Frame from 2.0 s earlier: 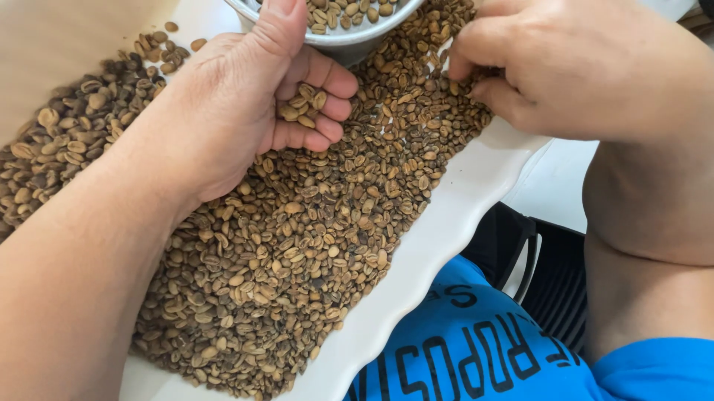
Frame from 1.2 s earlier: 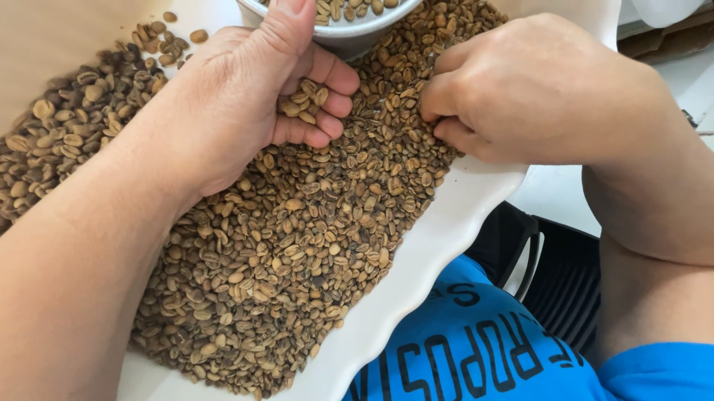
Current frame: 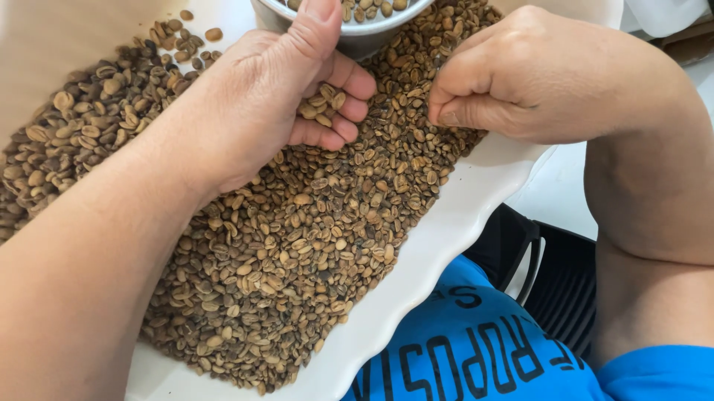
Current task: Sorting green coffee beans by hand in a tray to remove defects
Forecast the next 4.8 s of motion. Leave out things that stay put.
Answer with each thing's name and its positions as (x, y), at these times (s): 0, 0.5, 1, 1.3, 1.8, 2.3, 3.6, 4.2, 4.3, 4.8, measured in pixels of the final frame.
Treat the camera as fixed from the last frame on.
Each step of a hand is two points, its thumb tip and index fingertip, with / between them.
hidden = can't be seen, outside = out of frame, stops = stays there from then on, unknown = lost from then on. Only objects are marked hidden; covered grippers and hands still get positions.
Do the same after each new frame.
handful of green coffee beans: (322, 104) (365, 132) (333, 97) (331, 97) (328, 100) stops
left hand: (328, 1)/(375, 100) (347, 21)/(416, 119) outside/(382, 71) outside/(370, 52) (327, 4)/(376, 87) (331, 12)/(376, 89) (331, 16)/(372, 86) (335, 16)/(364, 70) stops
right hand: (439, 120)/(437, 120) (427, 94)/(429, 103) (424, 148)/(409, 149) (448, 77)/(431, 76) (448, 112)/(425, 122) (443, 99)/(419, 102) (430, 129)/(444, 135) (439, 140)/(433, 154) (443, 139)/(436, 154) (452, 105)/(458, 122)

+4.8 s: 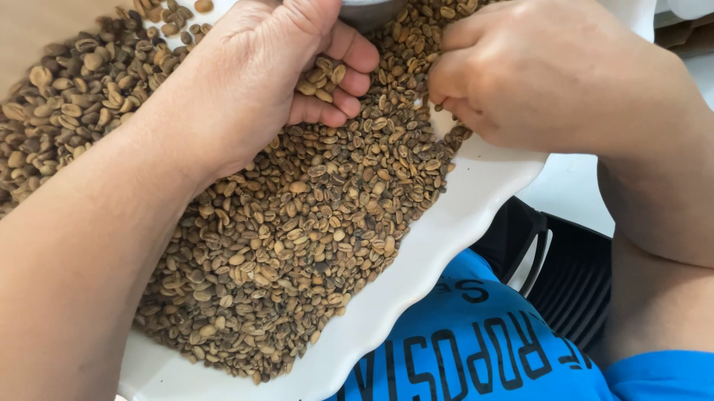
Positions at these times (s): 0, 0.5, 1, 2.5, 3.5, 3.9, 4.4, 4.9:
left hand: outside/(366, 46) outside/(367, 55) outside/(368, 53) outside/(369, 71) outside/(372, 72) outside/(366, 75) outside/(367, 78) outside/(363, 81)
right hand: (462, 88)/(468, 106) (469, 99)/(446, 111) (487, 64)/(461, 61) (433, 109)/(453, 124) (439, 77)/(419, 78) (447, 72)/(427, 81) (422, 63)/(384, 66) (399, 73)/(427, 90)

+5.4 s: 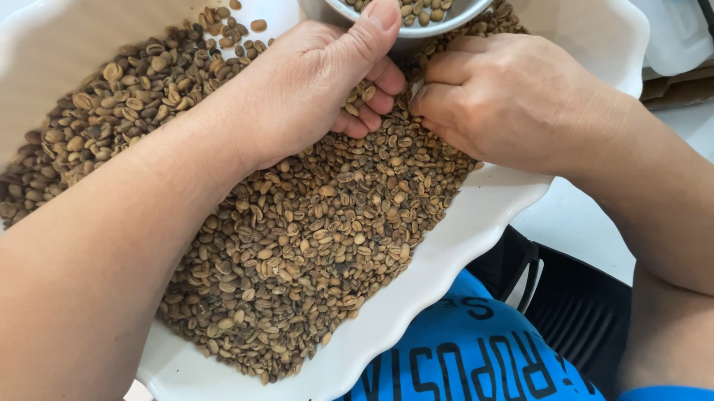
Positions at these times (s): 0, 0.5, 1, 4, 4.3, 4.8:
handful of green coffee beans: (360, 97) (363, 101) (365, 113) hidden hidden hidden
left hand: (389, 7)/(398, 98) (395, 6)/(406, 101) outside/(421, 108) unknown
right hand: (425, 112)/(436, 116) (449, 72)/(456, 93) (438, 53)/(441, 74) (476, 56)/(461, 34) (471, 54)/(487, 52) (466, 55)/(491, 72)

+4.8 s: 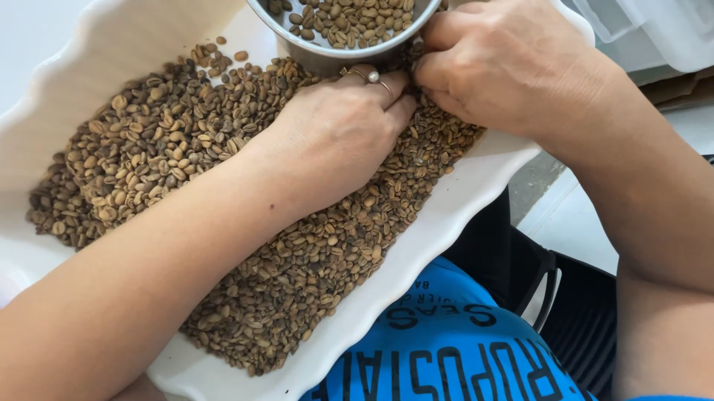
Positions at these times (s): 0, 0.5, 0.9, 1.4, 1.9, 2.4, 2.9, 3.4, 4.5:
left hand: (383, 117)/(399, 109) (398, 152)/(409, 109) (401, 177)/(388, 139) (398, 190)/(404, 143) (377, 164)/(342, 143) (355, 150)/(338, 110) (352, 144)/(328, 116) (352, 146)/(332, 115) (379, 198)/(376, 169)
right hand: (434, 74)/(458, 88) (455, 52)/(450, 56) (459, 70)/(438, 68) unknown

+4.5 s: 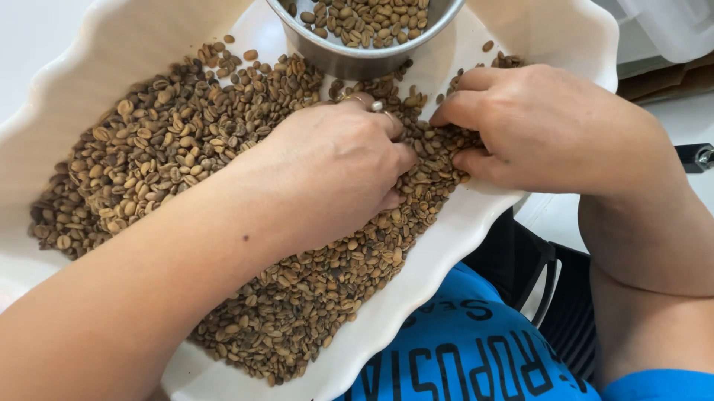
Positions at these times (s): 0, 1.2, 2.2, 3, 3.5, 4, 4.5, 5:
left hand: (396, 200)/(391, 170) (364, 198)/(331, 188) (403, 95)/(402, 128) (396, 82)/(373, 129) (410, 60)/(386, 133) (409, 65)/(386, 126) (412, 39)/(401, 141) (411, 58)/(394, 137)
right hand: (468, 151)/(470, 134) (428, 98)/(430, 105) (422, 97)/(418, 112) (414, 107)/(433, 114) (401, 119)/(399, 127) (417, 132)/(401, 133) (455, 113)/(455, 116) (477, 138)/(459, 117)

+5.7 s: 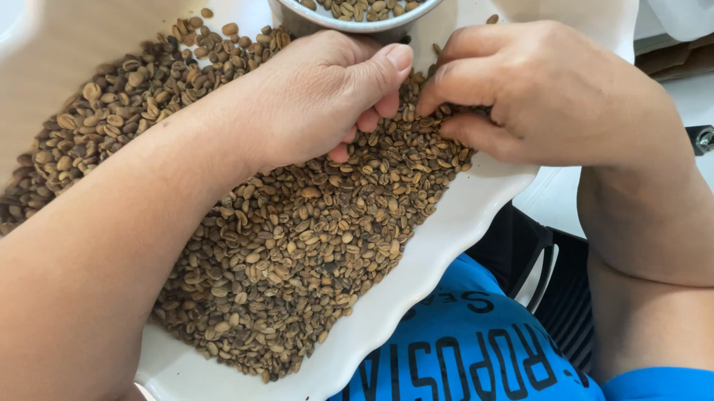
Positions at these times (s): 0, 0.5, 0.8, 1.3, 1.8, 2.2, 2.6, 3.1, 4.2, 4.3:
small handful of green coffee beans: hidden hidden hidden hidden (360, 113) (362, 120) (367, 133) (361, 119) (359, 115) (364, 120)
left hand: (407, 56)/(386, 118) (402, 76)/(386, 124) (395, 74)/(382, 123) (410, 30)/(388, 130) (409, 20)/(393, 126) (414, 26)/(394, 126) (414, 26)/(390, 153) (409, 20)/(399, 131) (410, 21)/(393, 131) (414, 25)/(400, 138)
right hand: (445, 125)/(422, 111) (448, 104)/(422, 104) (429, 106)/(408, 112) (394, 116)/(402, 120) (463, 138)/(444, 133) (442, 119)/(454, 126) (401, 97)/(405, 127) (471, 127)/(440, 131) (464, 107)/(481, 117) (444, 97)/(466, 122)

